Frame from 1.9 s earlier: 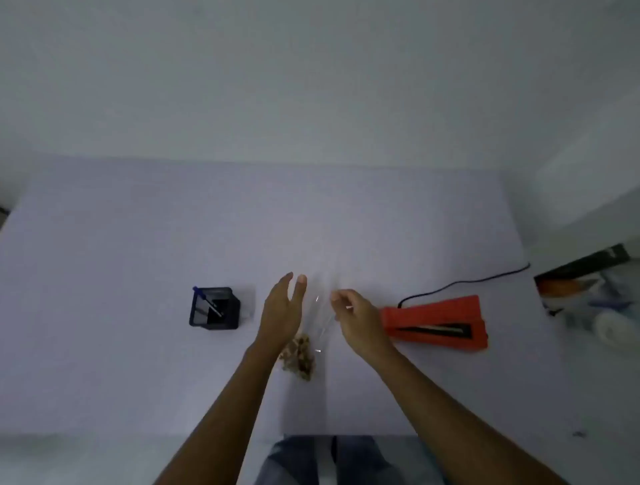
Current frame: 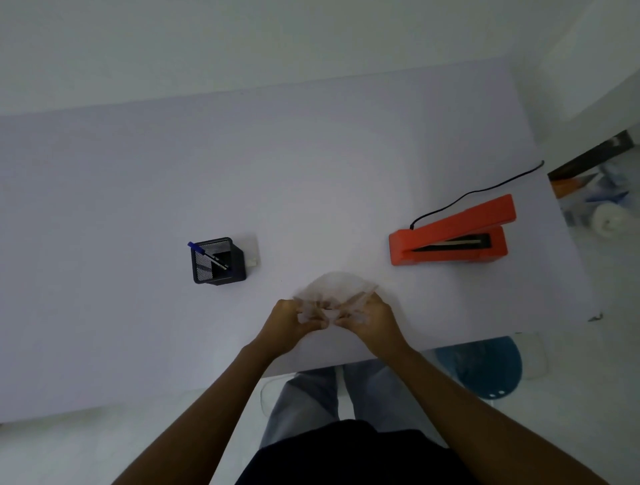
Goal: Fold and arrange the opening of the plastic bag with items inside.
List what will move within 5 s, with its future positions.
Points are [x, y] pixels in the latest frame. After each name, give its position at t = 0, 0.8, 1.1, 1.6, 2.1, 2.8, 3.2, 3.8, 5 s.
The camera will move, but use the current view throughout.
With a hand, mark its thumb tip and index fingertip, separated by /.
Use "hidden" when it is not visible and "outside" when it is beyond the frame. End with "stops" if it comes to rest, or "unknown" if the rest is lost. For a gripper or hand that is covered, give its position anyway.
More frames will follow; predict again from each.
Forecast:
clear plastic bag with snacks: [334, 300] [340, 284] [337, 290] [334, 295] [331, 293] [335, 291] [337, 285] [334, 293] [316, 307]
left hand: [326, 322]/[327, 312] [313, 308]/[321, 304] [312, 310]/[319, 311] [313, 307]/[309, 313] [313, 306]/[297, 313] [339, 327]/[325, 321] [358, 336]/[337, 313] [369, 352]/[350, 303] [331, 391]/[323, 333]
right hand: [332, 319]/[338, 311] [353, 312]/[348, 306] [356, 316]/[352, 312] [344, 319]/[349, 321] [342, 318]/[355, 327] [346, 315]/[357, 327] [374, 296]/[376, 307] [348, 286]/[335, 299] [345, 247]/[331, 253]

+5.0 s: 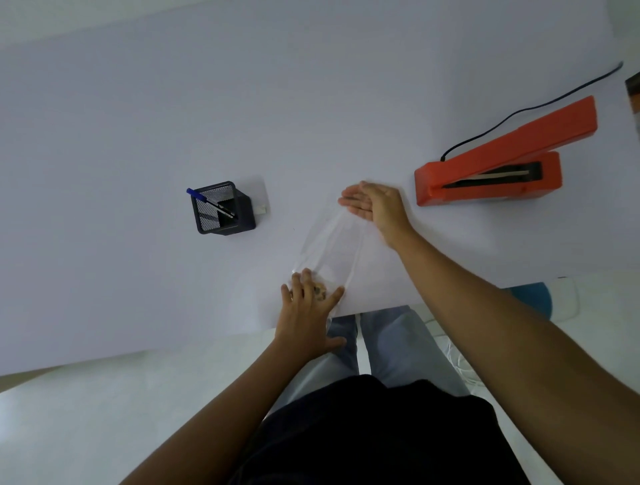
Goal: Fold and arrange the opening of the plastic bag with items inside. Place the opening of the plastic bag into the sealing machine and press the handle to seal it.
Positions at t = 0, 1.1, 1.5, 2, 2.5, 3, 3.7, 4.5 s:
clear plastic bag with snacks: [330, 255] [329, 256] [328, 253] [334, 248] [336, 251] [332, 243] [420, 188] [498, 230]
left hand: [349, 339]/[339, 282] [349, 336]/[340, 283] [351, 340]/[340, 278] [344, 341]/[340, 281] [346, 339]/[342, 281] [348, 332]/[342, 280] [400, 196]/[408, 203] [479, 227]/[481, 245]
right hand: [362, 186]/[346, 194] [342, 170]/[327, 179] [329, 257]/[311, 264] [366, 168]/[350, 178] [389, 224]/[388, 216] [341, 233]/[345, 228] [445, 210]/[444, 200] [527, 225]/[516, 225]

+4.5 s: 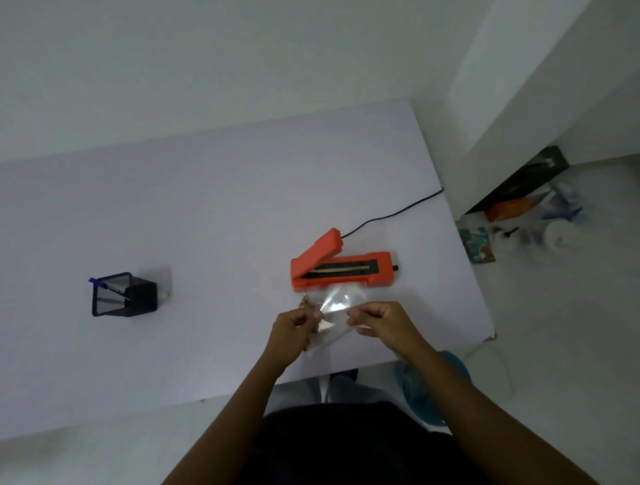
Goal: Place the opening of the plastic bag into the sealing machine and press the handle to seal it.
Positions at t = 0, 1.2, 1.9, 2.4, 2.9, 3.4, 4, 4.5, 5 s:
clear plastic bag with snacks: [333, 314] [341, 300] stops
left hand: [318, 312]/[323, 326] [322, 281]/[328, 285] [321, 282]/[325, 285] [321, 280]/[325, 284] [321, 279]/[326, 287] [321, 278]/[325, 286] [322, 278]/[326, 290] [320, 280]/[325, 288] [322, 277]/[325, 297]
right hand: [352, 310]/[349, 310] [359, 277]/[356, 282] [359, 279]/[356, 285] [360, 279]/[356, 286] [359, 279]/[355, 288] [359, 279]/[356, 287] [382, 262]/[381, 275] [333, 234]/[341, 227] [383, 244]/[386, 245]

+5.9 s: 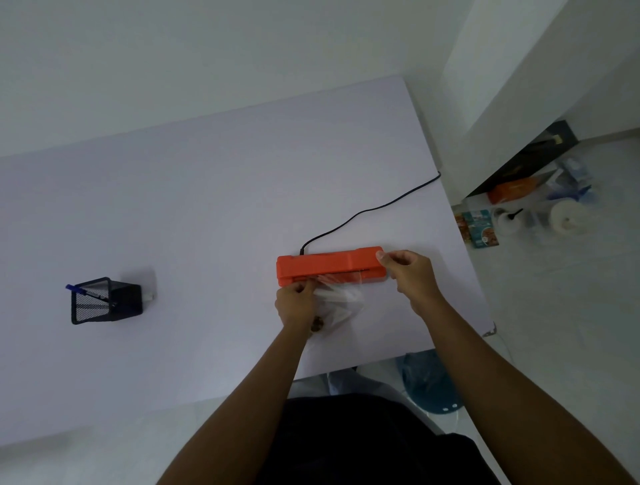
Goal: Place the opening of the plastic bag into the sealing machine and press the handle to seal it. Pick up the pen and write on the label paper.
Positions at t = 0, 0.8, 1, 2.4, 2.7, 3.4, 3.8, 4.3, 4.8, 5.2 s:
clear plastic bag with snacks: [333, 303] [334, 303] [333, 302] [332, 306] [336, 305] [347, 298] [211, 335] [150, 298] [170, 289] [85, 316]
left hand: [311, 279]/[313, 296] [310, 280]/[314, 296] [309, 280]/[313, 296] [312, 276]/[315, 285] [311, 274]/[316, 282] [321, 273]/[330, 271] [217, 303]/[232, 305] [148, 256]/[161, 261] [190, 288]/[185, 282] [129, 271]/[129, 269]
right hand: [379, 252]/[383, 258] [379, 251]/[383, 258] [379, 251]/[383, 257] [358, 239]/[351, 233] [374, 276]/[374, 257] [359, 318]/[351, 289] [273, 330]/[277, 290] [230, 301]/[227, 301] [224, 283]/[225, 288] [172, 271]/[174, 264]

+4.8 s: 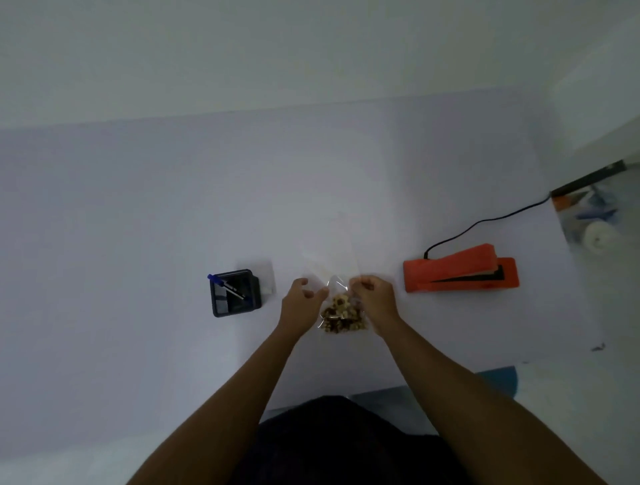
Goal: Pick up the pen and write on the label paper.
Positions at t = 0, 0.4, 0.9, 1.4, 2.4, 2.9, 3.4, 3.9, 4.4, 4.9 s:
clear plastic bag with snacks: [339, 290] [349, 300] stops
blue marker pen: [226, 287] [226, 287] [203, 281] [249, 251] [319, 251] [288, 271] [302, 288] [297, 298] [309, 286] [294, 273]
black mesh pen holder: [235, 293] [235, 293] [217, 285] [220, 260] [211, 252] stops
small blue pen cap: hidden hidden hidden [228, 280] [293, 277] hidden hidden hidden hidden hidden
left hand: [326, 286]/[307, 278] [286, 267]/[278, 264] [200, 296]/[199, 302] [195, 268]/[195, 289] [223, 307]/[211, 342] [253, 294]/[254, 325] [209, 306]/[210, 309] [217, 310]/[214, 312] [254, 298]/[253, 287] [252, 292]/[253, 293]
right hand: [350, 283]/[349, 287] [322, 269]/[320, 262] [220, 297]/[210, 292] [262, 258]/[244, 235] [304, 240]/[305, 255] [282, 256]/[275, 273] [293, 274]/[287, 297] [288, 284]/[282, 310] [300, 268]/[285, 282] [278, 265]/[274, 277]

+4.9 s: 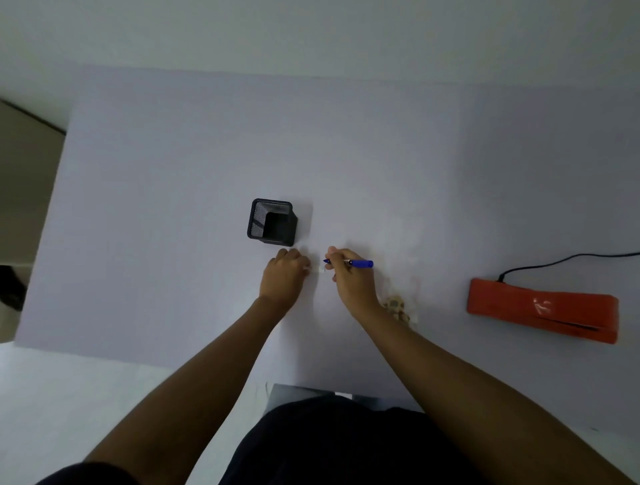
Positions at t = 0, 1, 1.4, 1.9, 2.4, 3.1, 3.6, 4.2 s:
blue marker pen: [349, 263] [326, 275] [329, 272] [329, 272] [331, 271] [332, 274] [331, 274] [330, 280]
left hand: [302, 270]/[303, 271] [300, 292]/[306, 280] [304, 291]/[307, 278] [302, 294]/[308, 277] [304, 292]/[309, 275] stops
right hand: [335, 251]/[328, 262] [314, 263]/[312, 277] [318, 261]/[315, 276] [319, 261]/[316, 277] [322, 262]/[318, 279] [325, 264]/[319, 278] [325, 264]/[321, 277] [323, 269]/[322, 279]

